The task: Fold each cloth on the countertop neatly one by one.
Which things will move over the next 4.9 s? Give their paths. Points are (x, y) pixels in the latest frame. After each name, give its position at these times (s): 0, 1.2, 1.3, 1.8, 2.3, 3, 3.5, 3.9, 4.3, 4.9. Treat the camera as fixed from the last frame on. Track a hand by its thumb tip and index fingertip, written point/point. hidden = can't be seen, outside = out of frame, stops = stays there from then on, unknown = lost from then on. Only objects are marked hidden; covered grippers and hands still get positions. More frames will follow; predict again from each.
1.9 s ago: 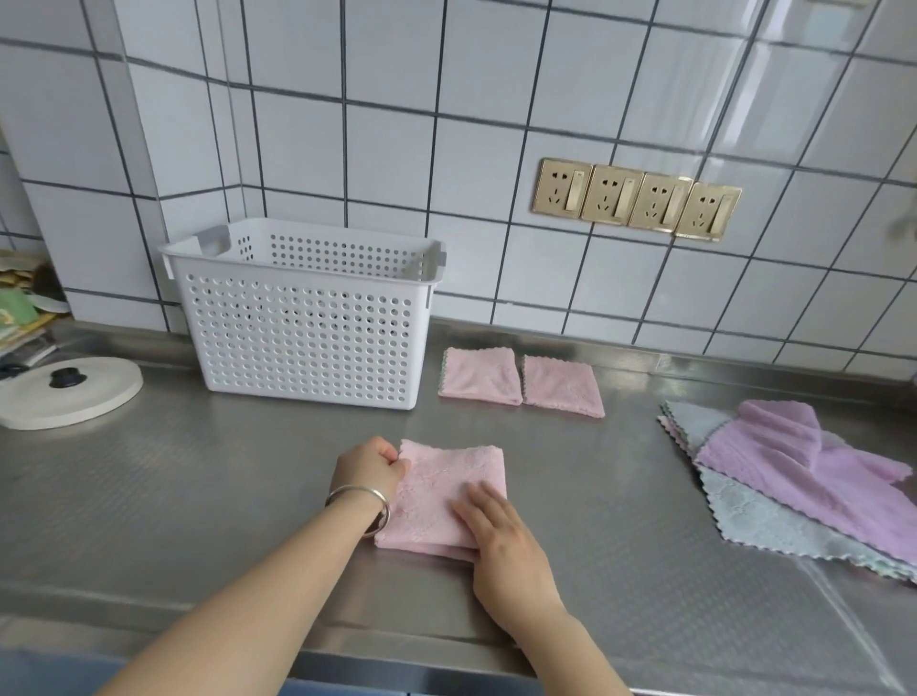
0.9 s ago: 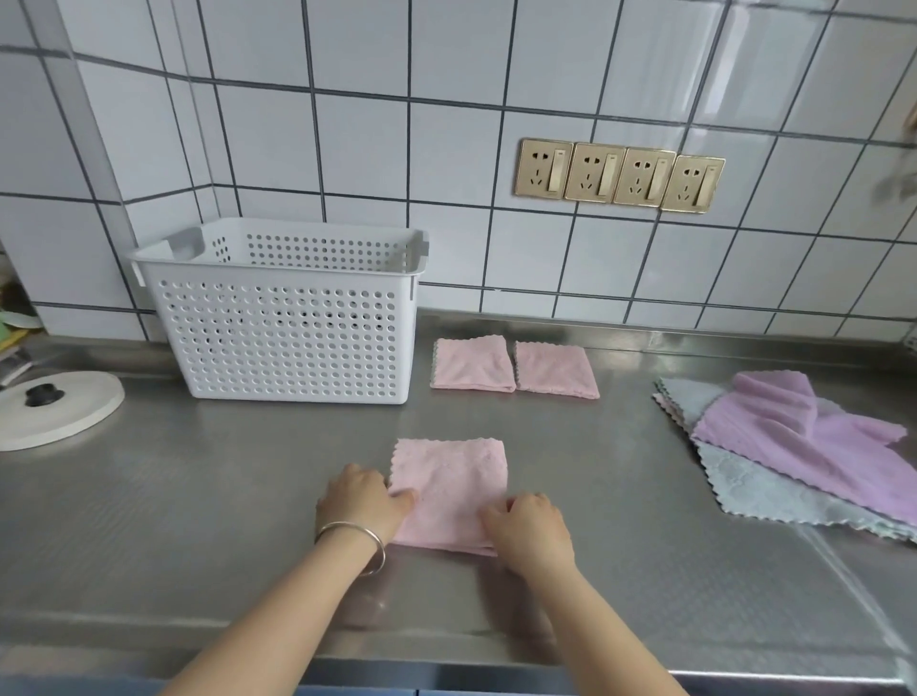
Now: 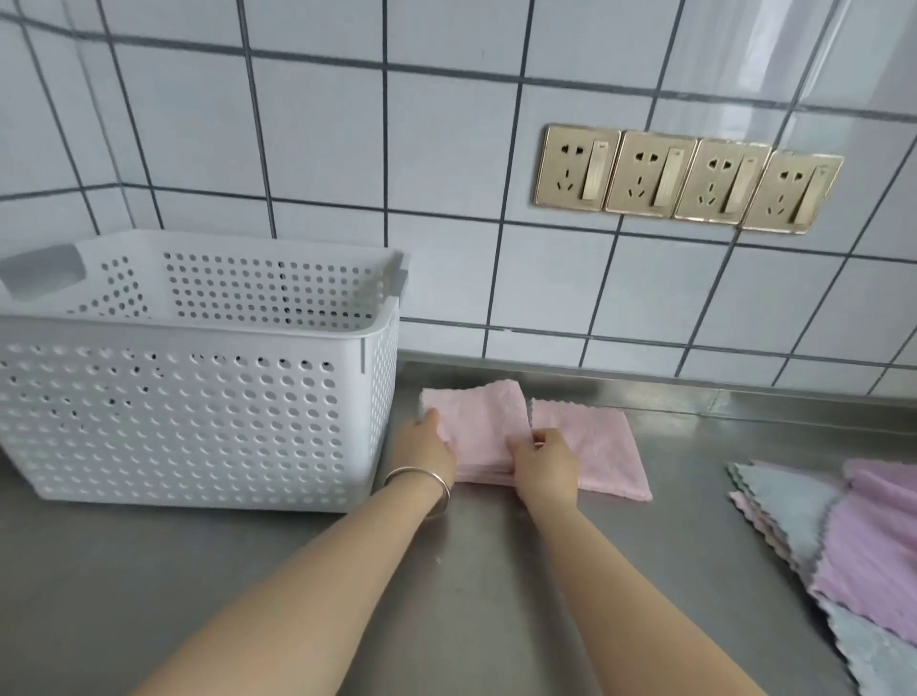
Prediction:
purple and grey cloth: (874, 545) (902, 571) (901, 570) (788, 447) (576, 399) (524, 613) outside (533, 626) (525, 621) (521, 613)
left hand: (442, 439)/(432, 411) (913, 638)/outside (902, 617)/outside (871, 368)/(859, 360) (463, 242)/(498, 242) outside outside (379, 649)/(388, 662) (374, 607)/(358, 598) outside/(585, 670)
right hand: (520, 439)/(524, 442) outside outside outside (872, 309)/(832, 303) outside outside outside (696, 687)/outside outside

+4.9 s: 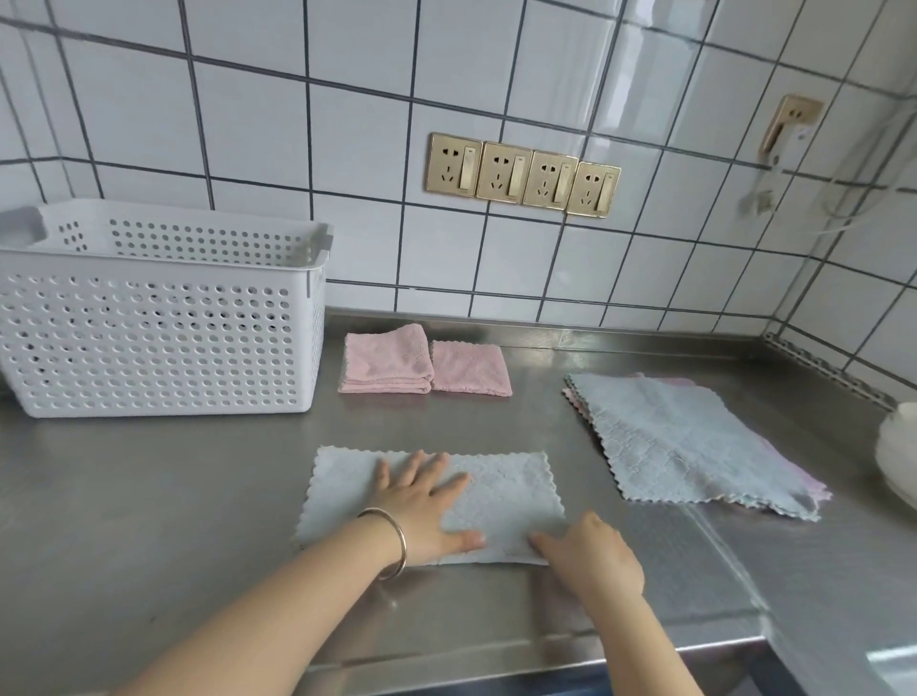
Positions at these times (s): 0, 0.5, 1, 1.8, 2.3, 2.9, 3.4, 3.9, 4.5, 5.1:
purple and grey cloth: (437, 502) (432, 499) (375, 484) (369, 509) (372, 515) (378, 518) (463, 340) (477, 359) stops
grey and purple cloth: (685, 442) (685, 442) (685, 442) (685, 442) (685, 442) (685, 442) (685, 442) (685, 442) (680, 422) (714, 437)
left hand: (482, 535)/(465, 470) (472, 423)/(468, 464) (355, 434)/(358, 457) (343, 490)/(330, 463) (377, 520)/(357, 469) (336, 513)/(307, 531) (433, 330)/(434, 311) (451, 354)/(453, 351) (525, 411)/(532, 393) (625, 500)/(659, 489)
right hand: (539, 533)/(573, 537) (474, 520)/(471, 502) (423, 569)/(402, 492) (431, 539)/(395, 481) (378, 506)/(386, 468) (438, 524)/(438, 544) (500, 338)/(507, 346) (507, 367)/(516, 368) (628, 460)/(632, 454) (740, 512)/(758, 529)

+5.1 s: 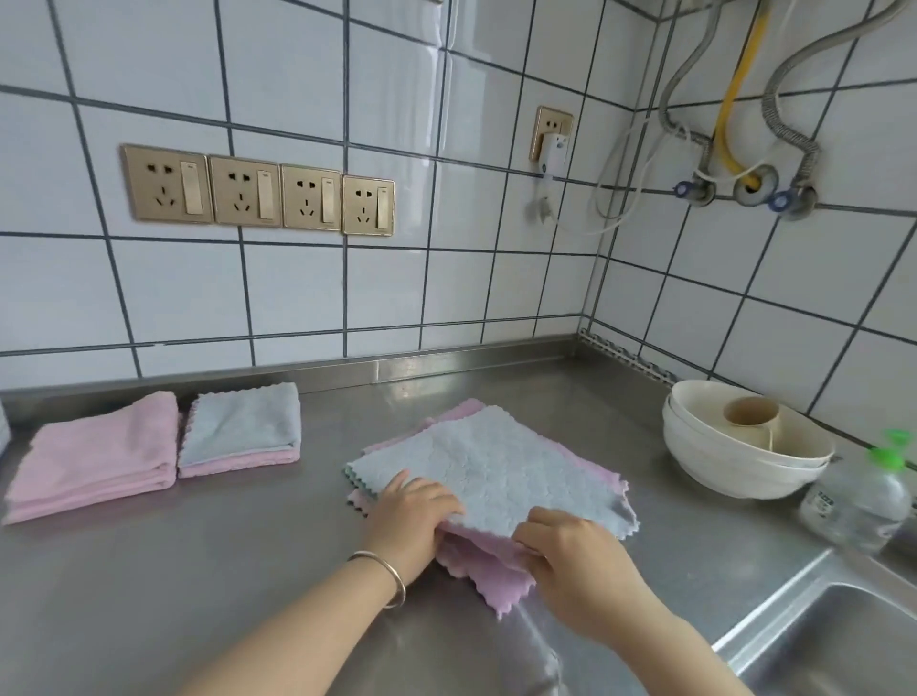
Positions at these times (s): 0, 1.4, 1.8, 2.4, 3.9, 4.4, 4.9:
grey and purple cloth: (490, 471) (117, 563) outside (170, 686) (133, 672) (153, 635) (144, 625)
left hand: (426, 559)/(460, 535) outside outside outside outside outside outside/(55, 612)
right hand: (524, 554)/(541, 571) (322, 561)/(287, 583) outside (257, 514)/(305, 477) (254, 565)/(264, 584) (257, 529)/(278, 516) (159, 651)/(216, 569)

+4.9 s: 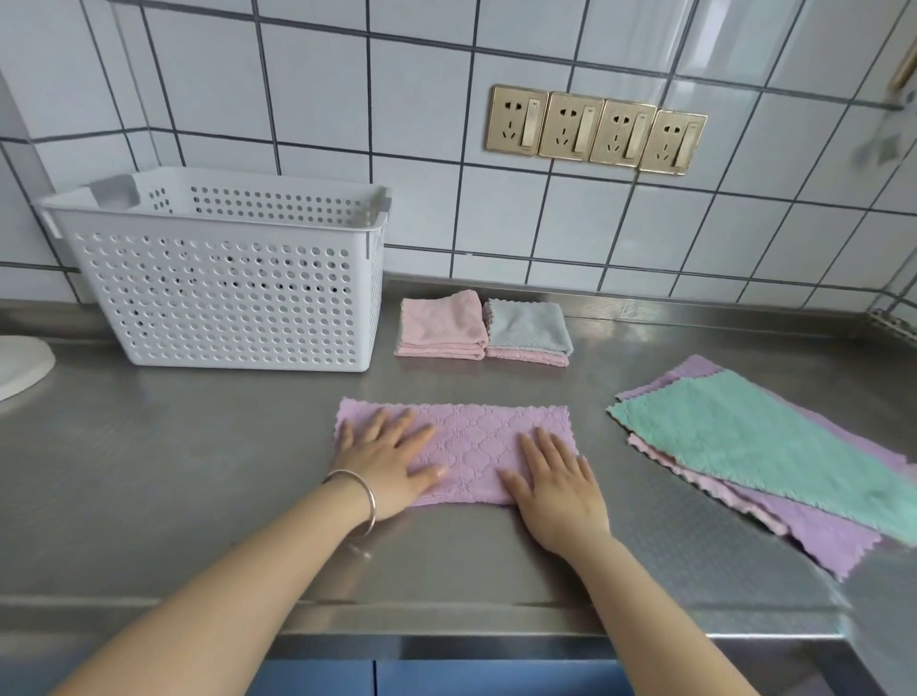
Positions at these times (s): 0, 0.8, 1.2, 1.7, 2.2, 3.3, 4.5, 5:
grey and purple cloth: (458, 452) (451, 464) (393, 439) (392, 455) (386, 454) (527, 310) (532, 320) (532, 320)
green and pink cloth: (759, 445) (759, 445) (759, 445) (759, 445) (759, 445) (759, 445) (765, 457) (825, 461)
left hand: (441, 464)/(434, 420) (473, 392)/(477, 415) (378, 389)/(390, 389) (351, 428)/(351, 395) (352, 426)/(347, 403) (495, 314)/(508, 305) (673, 453)/(686, 442) (760, 398)/(745, 400)
right hand: (505, 464)/(524, 429) (521, 421)/(520, 373) (429, 483)/(403, 428) (437, 481)/(408, 437) (404, 458)/(420, 439) (559, 320)/(562, 335) (692, 464)/(728, 493) (761, 426)/(774, 443)

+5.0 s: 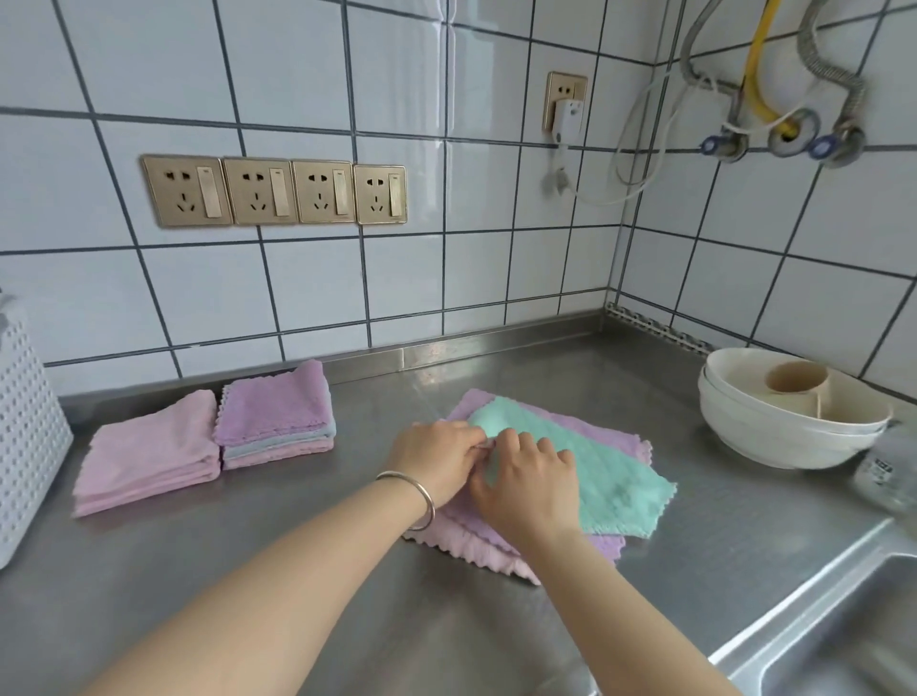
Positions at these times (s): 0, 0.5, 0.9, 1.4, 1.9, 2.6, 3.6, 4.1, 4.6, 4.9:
green and pink cloth: (573, 466) (526, 430) (365, 425) (122, 488) outside outside (183, 664) (171, 662) (118, 686) (55, 689)
left hand: (486, 437)/(482, 439) (468, 373)/(473, 379) (235, 333)/(200, 348) outside outside outside outside outside/(199, 613) (131, 598)/(115, 645) outside
right hand: (492, 467)/(508, 480) (580, 392)/(575, 383) (450, 307)/(451, 317) (261, 457)/(271, 456) outside outside (301, 558)/(321, 522) (298, 674)/(361, 633) outside outside

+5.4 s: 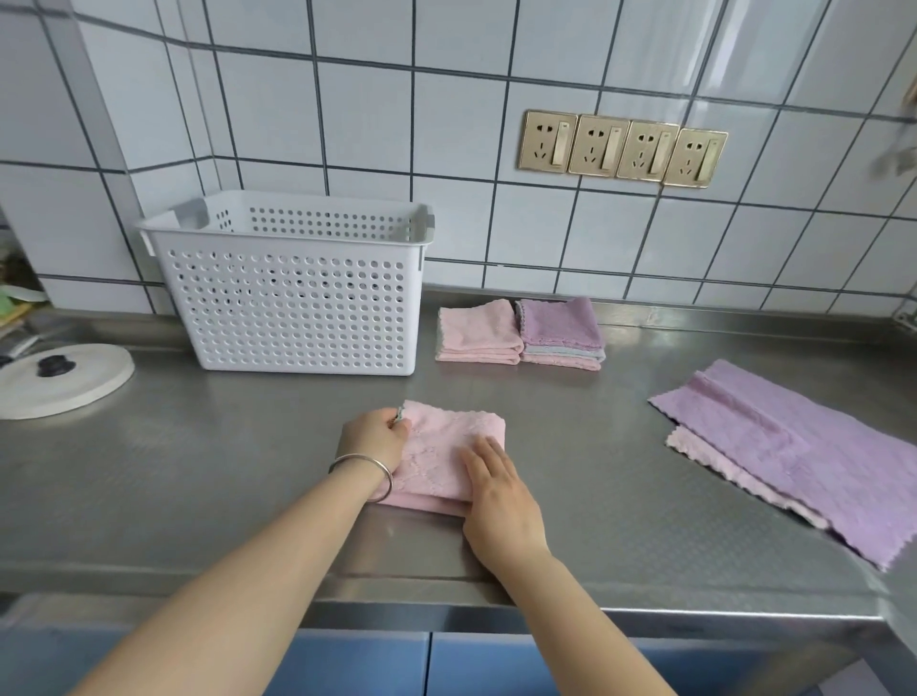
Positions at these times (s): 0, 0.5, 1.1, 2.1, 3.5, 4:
green and pink cloth: (441, 456) (443, 459) (445, 461) (482, 314) (486, 322) (486, 322)
lilac and grey cloth: (800, 452) (800, 452) (800, 452) (800, 452) (757, 444) (763, 375)
left hand: (403, 419)/(399, 430) (432, 464)/(421, 421) (402, 447)/(378, 462) (451, 316)/(438, 308) (721, 449)/(737, 429) (710, 308)/(733, 300)
right hand: (484, 486)/(459, 437) (454, 473)/(454, 439) (494, 462)/(499, 477) (516, 313)/(525, 316) (841, 478)/(821, 472) outside

